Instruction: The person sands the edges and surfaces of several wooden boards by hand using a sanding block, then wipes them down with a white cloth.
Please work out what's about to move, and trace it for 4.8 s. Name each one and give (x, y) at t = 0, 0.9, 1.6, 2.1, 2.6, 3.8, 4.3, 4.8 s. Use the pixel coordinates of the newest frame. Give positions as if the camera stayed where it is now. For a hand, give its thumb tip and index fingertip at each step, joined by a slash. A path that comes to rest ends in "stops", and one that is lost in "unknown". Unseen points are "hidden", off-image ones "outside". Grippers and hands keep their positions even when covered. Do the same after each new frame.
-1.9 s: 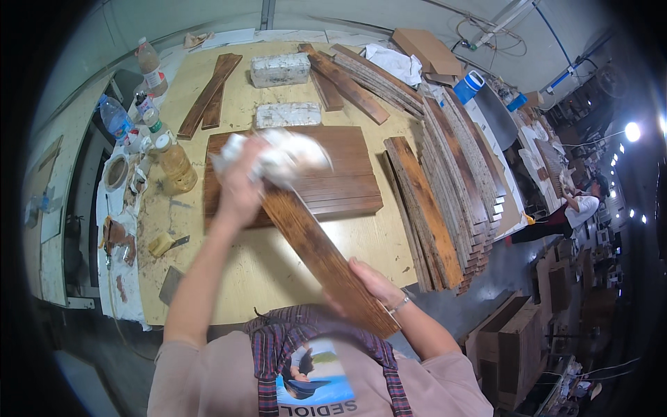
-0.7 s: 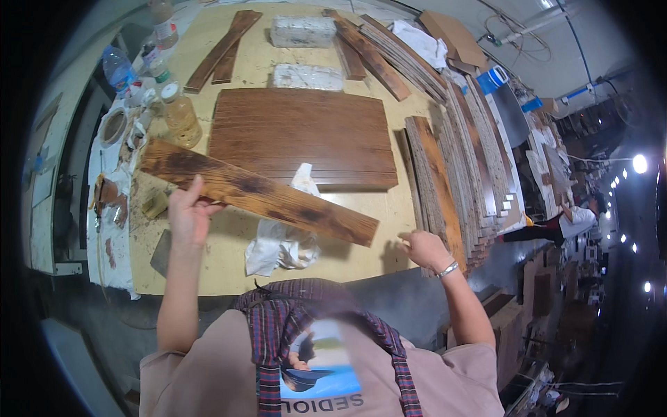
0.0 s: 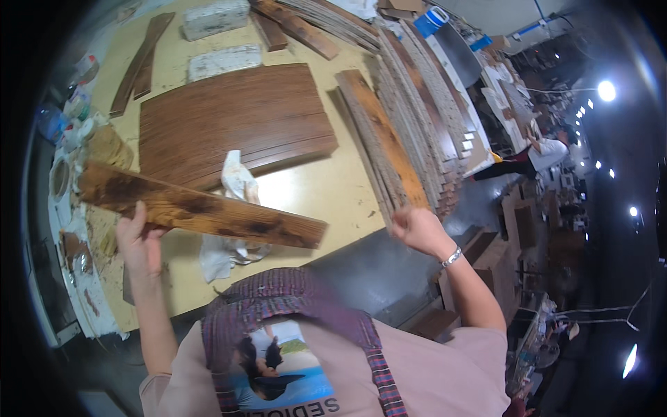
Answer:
narrow brown wooden board: (198, 211) (249, 153) (250, 130) (266, 113) (234, 162) (267, 215) (298, 128) (395, 109)
yellow sanding block: (108, 243) (108, 243) (127, 213) (250, 256) (186, 140) (156, 121) (326, 280) (221, 240)
left hand: (139, 203)/(143, 206) (107, 249)/(102, 243) (133, 223)/(122, 205) (240, 269)/(248, 244) (192, 152)/(184, 125) (162, 132)/(153, 108) (316, 287)/(332, 267) (219, 252)/(215, 229)
right hand: (394, 232)/(397, 224) (298, 181)/(294, 186) (269, 118)/(257, 124) (278, 92)/(266, 99) (256, 142)/(241, 157) (284, 218)/(281, 244) (287, 116)/(276, 136) (383, 138)/(400, 126)

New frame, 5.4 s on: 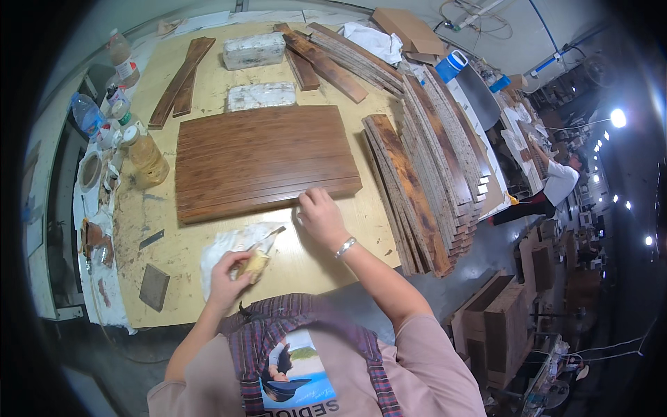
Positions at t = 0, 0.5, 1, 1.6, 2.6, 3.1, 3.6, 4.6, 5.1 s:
narrow brown wooden board: (271, 203) (281, 238) (284, 185) (284, 201) (294, 224) (308, 236) (327, 233) (338, 164) (382, 157)
yellow sanding block: (251, 267) (194, 253) (311, 256) (254, 168) (248, 245) (252, 251) (249, 194) (351, 290) (292, 261)
left hand: (250, 275)/(249, 257) (192, 263)/(187, 242) (300, 266)/(309, 247) (253, 181)/(252, 157) (223, 194)/(221, 181) (251, 264)/(252, 244) (243, 205)/(246, 183) (336, 292)/(355, 272) (280, 268)/(296, 248)
right hand: (303, 212)/(302, 201) (306, 232)/(317, 233) (290, 174)/(288, 184) (299, 204)/(297, 216) (335, 258)/(337, 262) (347, 271)/(352, 276) (345, 261)/(336, 278) (330, 176)/(318, 186) (384, 156)/(364, 172)

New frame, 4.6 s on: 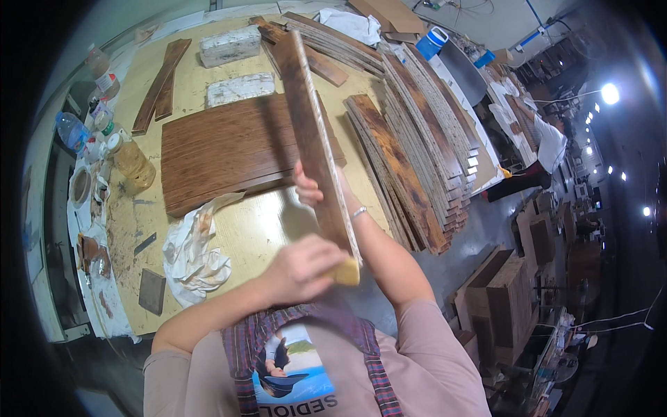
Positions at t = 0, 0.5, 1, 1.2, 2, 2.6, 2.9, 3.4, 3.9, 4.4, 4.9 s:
narrow brown wooden board: (318, 146) (362, 136) (395, 150) (401, 165) stops
narrow brown wooden board: (253, 189) (253, 189) (253, 189) (253, 189) (258, 206) (272, 205) (292, 203) (290, 202) (271, 194) (300, 141) (280, 180)
yellow sanding block: (342, 272) (280, 247) (221, 234) (231, 241) (206, 227) (228, 226) (208, 218) (206, 219) (233, 180) (294, 228) (258, 186)
left hand: (327, 276)/(345, 253) (270, 257)/(283, 234) (214, 242)/(210, 225) (231, 243)/(221, 238) (217, 238)/(200, 213) (223, 196)/(222, 192) (211, 217)/(211, 213) (203, 226)/(206, 211) (241, 189)/(231, 167) (291, 240)/(295, 213) (261, 194)/(253, 171)
right hand: (312, 159)/(301, 170) (366, 134)/(347, 152) (398, 175)/(413, 163) (329, 182)/(334, 170) (284, 212)/(290, 224) (301, 215)/(302, 230) (321, 218)/(322, 231) (319, 222)/(322, 235) (306, 223)/(314, 234) (306, 147)/(310, 160) (304, 205)/(308, 214)

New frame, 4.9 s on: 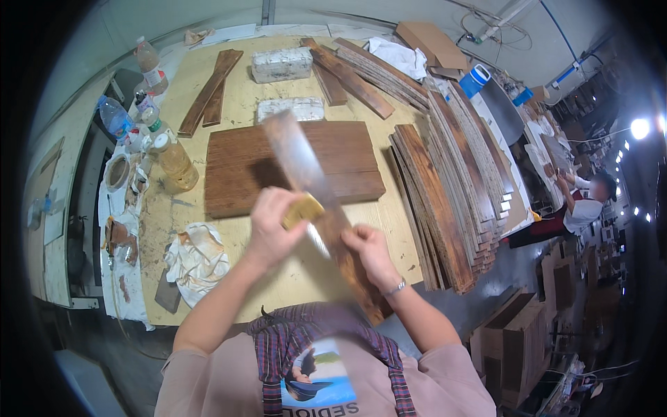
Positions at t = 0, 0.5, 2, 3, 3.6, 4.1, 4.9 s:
narrow brown wooden board: (324, 208) (323, 242) (324, 257) (312, 269) (294, 284) (299, 280) (302, 259)
stained white cloth: (197, 261) (197, 261) (197, 261) (197, 261) (199, 262) (227, 257) (227, 257)
yellow sanding block: (302, 211) (217, 162) (260, 163) (286, 177) stops
left hand: (304, 219)/(300, 197) (225, 165)/(214, 155) (258, 158)/(255, 158) (262, 209)/(282, 206) (180, 258)/(175, 247) (180, 246)/(177, 239) (181, 248)/(180, 245)
right hand: (342, 234)/(345, 242) (351, 264)/(350, 275) (336, 280)/(319, 294) (353, 318)/(344, 298) (356, 301)/(337, 288) (317, 279)/(303, 270) (287, 274)/(290, 259)

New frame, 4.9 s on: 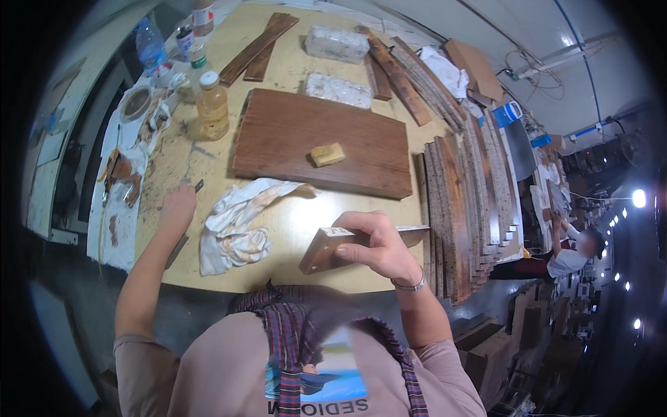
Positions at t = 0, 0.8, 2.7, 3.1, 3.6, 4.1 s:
narrow brown wooden board: (377, 240) (373, 249) (364, 260) stops
thin metal blade: (197, 188) (254, 221) (286, 289) (288, 290) (286, 293) (276, 272)
left hand: (188, 199)/(187, 195) (237, 218)/(248, 215) (292, 296)/(280, 275) (294, 299)/(281, 275) (286, 306)/(280, 278) (290, 287)/(279, 273)
right hand: (333, 252)/(333, 237) (310, 277)/(325, 257) (299, 284)/(311, 270) (300, 285)/(312, 271) (298, 287)/(311, 274) (295, 287)/(311, 272)

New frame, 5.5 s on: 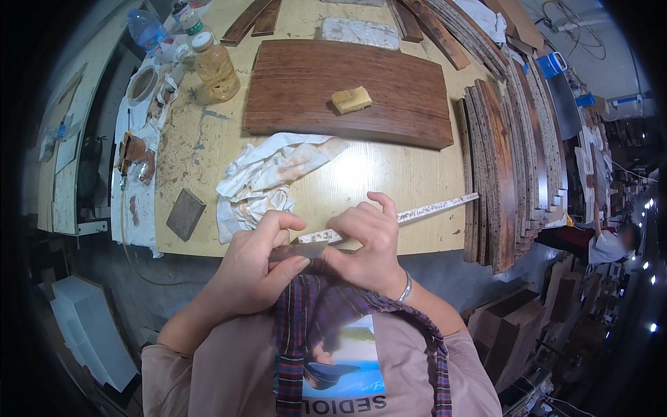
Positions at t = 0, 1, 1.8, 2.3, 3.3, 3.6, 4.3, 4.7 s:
narrow brown wooden board: (396, 219) (396, 221) (396, 228) (395, 205) (407, 130) (413, 163) (498, 193) (507, 183)
stained white cloth: (266, 180) (266, 180) (266, 180) (275, 177) (272, 178) (281, 190) (273, 193) (285, 196)
thin metal blade: (299, 251) (301, 260) (295, 253) (188, 171) stops
left hand: (296, 261)/(299, 228) (301, 272)/(299, 235) (298, 263)/(295, 247) (255, 178)/(253, 159) (387, 175)/(386, 106) (329, 217)/(316, 202) (255, 172)/(249, 181) (292, 205)/(282, 213)
right hand: (319, 248)/(333, 233) (319, 249)/(330, 235) (313, 261)/(330, 242) (324, 217)/(346, 199) (492, 91)/(480, 94) (492, 134)/(498, 131) (479, 210)/(507, 197) (468, 156)/(490, 145)

